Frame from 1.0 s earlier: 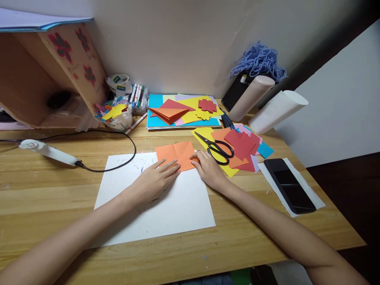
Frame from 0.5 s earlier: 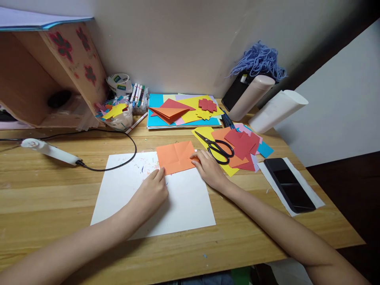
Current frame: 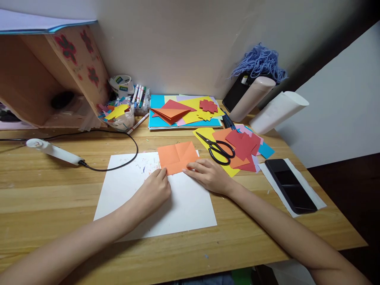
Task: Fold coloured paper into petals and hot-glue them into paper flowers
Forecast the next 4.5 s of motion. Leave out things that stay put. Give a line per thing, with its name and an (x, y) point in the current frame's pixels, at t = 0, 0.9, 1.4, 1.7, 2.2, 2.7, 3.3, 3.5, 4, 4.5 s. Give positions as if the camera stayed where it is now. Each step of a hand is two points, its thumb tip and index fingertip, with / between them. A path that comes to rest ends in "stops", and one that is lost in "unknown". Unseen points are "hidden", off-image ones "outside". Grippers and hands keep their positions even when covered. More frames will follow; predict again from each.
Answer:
orange folding paper: (178, 158) (179, 158) (178, 156) (177, 155) (181, 170) (170, 175) (164, 177) (164, 178) (167, 178) (170, 182)
left hand: (162, 184)/(162, 188) (162, 181)/(163, 186) (175, 174)/(172, 169) (174, 173)/(174, 169) (163, 152)/(161, 163) (167, 159)/(163, 171) (164, 158)/(161, 167) (164, 157)/(162, 166) (167, 158)/(166, 169) (169, 162)/(170, 165)
right hand: (194, 175)/(184, 172) (209, 165)/(200, 162) (201, 165)/(195, 164) (195, 167)/(190, 164) (187, 143)/(187, 146) (178, 155)/(175, 155) (178, 168)/(166, 164) (177, 169)/(167, 164) (177, 164)/(170, 160) (172, 168)/(175, 169)

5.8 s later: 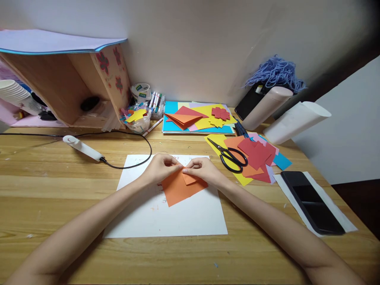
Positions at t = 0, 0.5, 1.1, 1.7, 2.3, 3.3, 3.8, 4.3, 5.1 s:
orange folding paper: (182, 186) (181, 184) (181, 181) (181, 181) (183, 186) (184, 187) (188, 175) (188, 175) (193, 171)
left hand: (183, 166)/(181, 169) (181, 165)/(179, 170) (181, 165)/(180, 165) (181, 163)/(179, 166) (184, 167)/(182, 170) (182, 172)/(178, 176) (185, 169)/(177, 175) (187, 169)/(178, 175) (190, 168)/(182, 175)
right hand: (184, 172)/(187, 173) (186, 168)/(186, 172) (189, 169)/(190, 168) (189, 175)/(191, 173) (186, 171)/(186, 174) (194, 165)/(193, 167) (189, 169)/(187, 163) (189, 169)/(187, 163) (189, 167)/(191, 160)

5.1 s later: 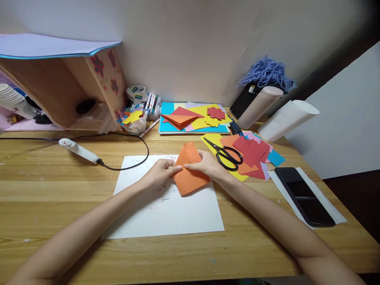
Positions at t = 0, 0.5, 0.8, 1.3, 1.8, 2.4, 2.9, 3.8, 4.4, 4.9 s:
orange folding paper: (189, 170) (189, 168) (184, 162) (183, 161) (180, 162) (178, 160) (178, 159) (178, 159) (177, 159) (181, 159)
left hand: (186, 167)/(179, 174) (183, 168)/(181, 175) (182, 163)/(180, 166) (174, 164)/(173, 160) (172, 170)/(173, 165) (170, 170)/(173, 165) (176, 171)/(174, 165) stops
right hand: (186, 166)/(187, 159) (191, 160)/(187, 151) (187, 190)/(179, 177) (184, 182)/(181, 183) (184, 180)/(181, 180) (185, 165)/(186, 168) (185, 165)/(186, 167) (185, 163)/(187, 166) (184, 163)/(181, 160) (183, 177)/(177, 174)

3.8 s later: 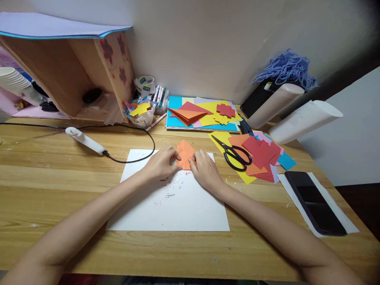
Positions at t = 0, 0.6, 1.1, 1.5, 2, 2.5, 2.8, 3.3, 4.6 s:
orange folding paper: (185, 155) (184, 155) (188, 155) (188, 155) (188, 155) (191, 158) (188, 154) (187, 155) (189, 174)
right hand: (192, 159)/(193, 163) (191, 160)/(188, 157) (190, 174)/(183, 171) (191, 173)/(183, 171) (194, 182)/(186, 170) (209, 178)/(203, 173) (196, 185)/(187, 172) (195, 173)/(190, 162) (201, 164)/(196, 162)

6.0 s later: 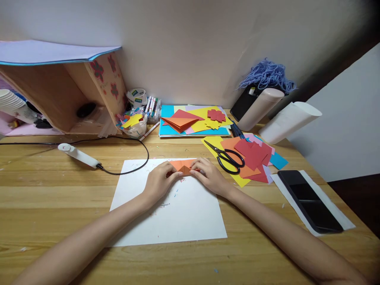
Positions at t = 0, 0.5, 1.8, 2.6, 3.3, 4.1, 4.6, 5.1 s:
left hand: (181, 172)/(176, 177) (179, 169)/(172, 172) (179, 172)/(172, 169) (179, 173)/(186, 168) (178, 173)/(187, 169) (174, 176)/(189, 172) (179, 179)/(189, 174) (182, 174)/(186, 169)
right hand: (192, 171)/(192, 174) (191, 167)/(196, 171) (191, 167)/(196, 170) (191, 179)/(181, 177) (192, 178)/(182, 177) (205, 174)/(199, 176) (204, 176)/(197, 176) (194, 173)/(190, 171)

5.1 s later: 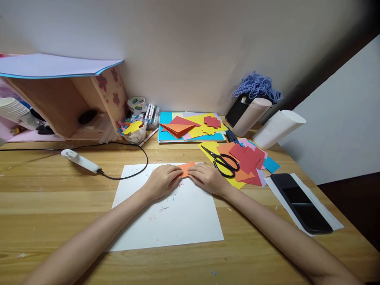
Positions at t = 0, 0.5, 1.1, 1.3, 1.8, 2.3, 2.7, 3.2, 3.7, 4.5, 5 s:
orange folding paper: (185, 169) (154, 185) (122, 194) (141, 188) (153, 187) (154, 190) (153, 190) (152, 188) (152, 191) (151, 193) (152, 179)
left hand: (180, 178)/(184, 173) (149, 179)/(154, 175) (119, 186)/(128, 182) (139, 179)/(146, 176) (154, 176)/(157, 180) (157, 180)/(158, 182) (156, 179)/(156, 185) (153, 176)/(155, 183) (153, 176)/(154, 180) (153, 178)/(152, 167) (141, 166)/(149, 167)
right hand: (192, 176)/(188, 175) (159, 170)/(158, 175) (132, 182)/(127, 182) (147, 175)/(145, 177) (158, 172)/(159, 177) (157, 175)/(158, 179) (158, 172)/(160, 179) (157, 178)/(162, 180) (157, 180)/(163, 182) (157, 182)/(159, 184) (160, 172)/(163, 174)

